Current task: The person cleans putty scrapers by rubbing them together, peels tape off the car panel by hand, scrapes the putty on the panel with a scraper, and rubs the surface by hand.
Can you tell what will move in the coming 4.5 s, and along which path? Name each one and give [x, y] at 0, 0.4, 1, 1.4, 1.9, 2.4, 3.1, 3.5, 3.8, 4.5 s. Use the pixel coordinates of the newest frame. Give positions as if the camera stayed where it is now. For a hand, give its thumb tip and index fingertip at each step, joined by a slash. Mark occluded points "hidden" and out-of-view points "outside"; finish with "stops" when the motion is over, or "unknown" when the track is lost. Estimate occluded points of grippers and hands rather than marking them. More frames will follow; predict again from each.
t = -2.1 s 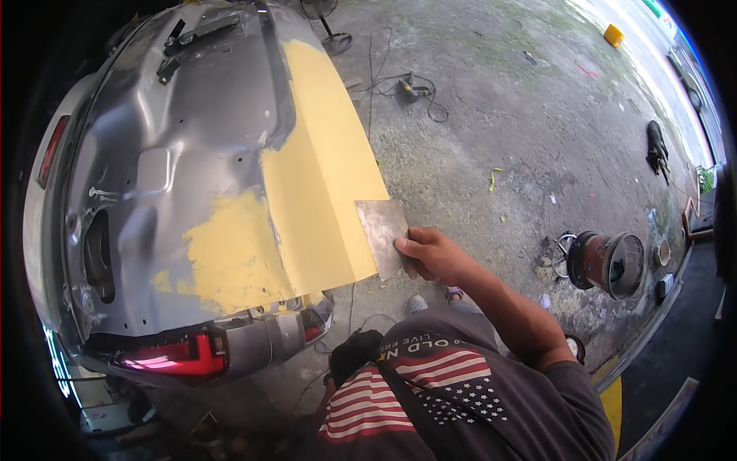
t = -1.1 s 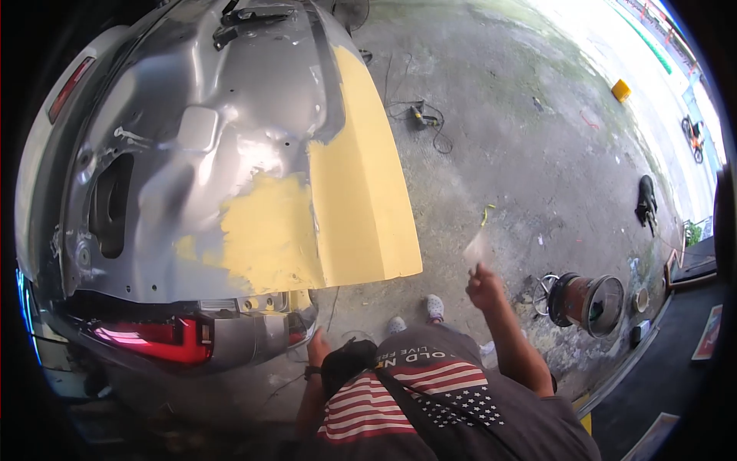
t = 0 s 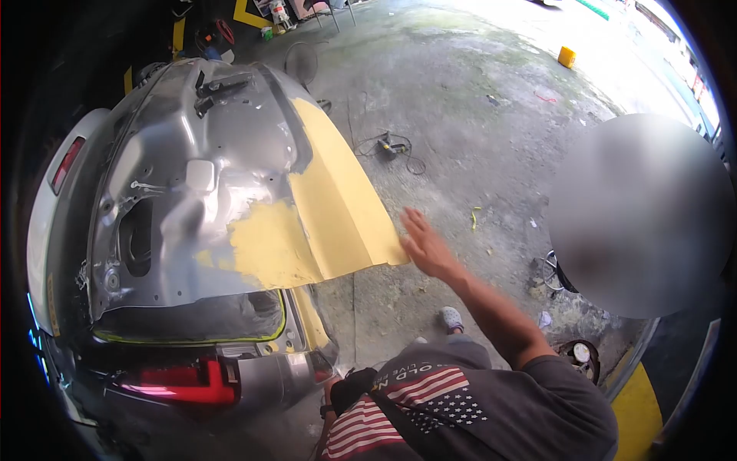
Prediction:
flat metal putty scraper: hidden hidden hidden hidden hidden hidden hidden [353, 337] [398, 318] [521, 286]
flat metal putty scraper: hidden hidden hidden hidden hidden hidden hidden [352, 344] [395, 323] [470, 291]
left hand: [347, 376]/[343, 381] [348, 375]/[345, 381] [348, 376]/[345, 381] [349, 385]/[346, 390] [361, 394]/[360, 398] [368, 407]/[369, 411] [358, 393]/[358, 399] [345, 342]/[341, 346] [384, 327]/[377, 327] [462, 292]/[460, 272]
right hand: [400, 241]/[405, 211] [381, 261]/[375, 217] [433, 308]/[400, 259] [403, 311]/[368, 254] [334, 174]/[315, 154] [399, 312]/[341, 266] [382, 371]/[351, 324] [388, 326]/[390, 318] [406, 320]/[404, 318] [514, 293]/[515, 284]

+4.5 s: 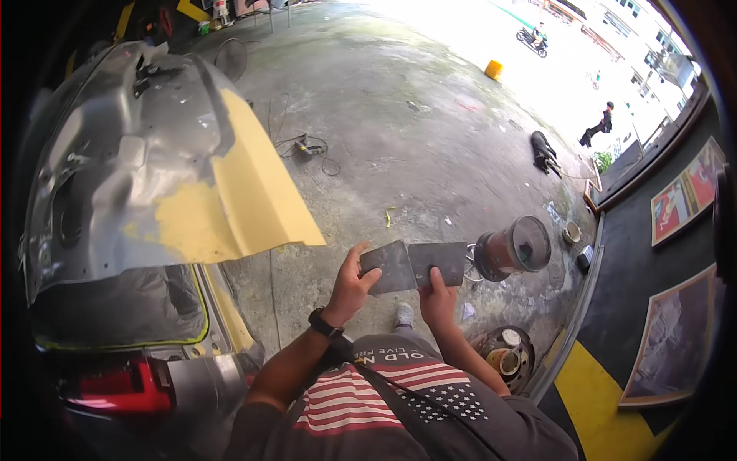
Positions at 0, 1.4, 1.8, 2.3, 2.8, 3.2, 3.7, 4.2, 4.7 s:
flat metal putty scraper: [438, 264] [435, 91] [387, 85] [359, 76] [346, 96] [361, 66] [365, 69] [364, 72] [375, 66]
flat metal putty scraper: [387, 269] hidden hidden hidden [358, 102] [372, 78] [372, 77] [363, 81] [366, 73]
left hand: [379, 269]/[375, 251] [437, 94]/[429, 89] [375, 95]/[379, 96] [351, 76]/[346, 81] [356, 96]/[349, 104] [371, 76]/[364, 79] [368, 73]/[368, 77] [366, 80]/[357, 86] [367, 67]/[358, 74]
right hand: [432, 271]/[431, 264] [431, 96]/[426, 96] [382, 87]/[379, 87] [357, 78]/[351, 80] [345, 85]/[338, 93] [366, 69]/[356, 68] [373, 72]/[371, 76] [374, 77]/[370, 82] [377, 69]/[369, 64]

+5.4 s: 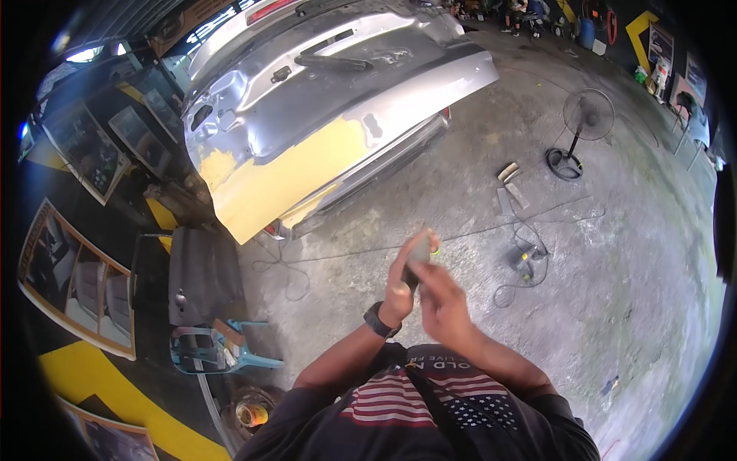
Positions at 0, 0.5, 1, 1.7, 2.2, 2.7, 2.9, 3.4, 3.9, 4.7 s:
flat metal putty scraper: [421, 282] [411, 279] [445, 248] [344, 288] [280, 286] [271, 281] [271, 279] [285, 272] [304, 258] [282, 249]
flat metal putty scraper: [418, 258] [406, 252] [414, 271] [282, 296] [278, 301] [270, 294] [269, 291] [270, 283] [260, 273] [241, 277]
left hand: [395, 284]/[420, 229] [399, 268]/[414, 235] [415, 277]/[416, 264] [272, 294]/[276, 291] [250, 284]/[257, 289] [246, 282]/[255, 285] [246, 279]/[254, 281] [258, 285]/[262, 293] [255, 283]/[256, 284] [236, 273]/[239, 269]
right hand: [421, 292]/[409, 266] [408, 281]/[400, 259] [445, 242]/[449, 230] [343, 282]/[343, 275] [278, 291]/[282, 280] [269, 282]/[274, 273] [269, 281]/[275, 271] [283, 276]/[285, 270] [305, 253]/[306, 247] [282, 255]/[287, 241]

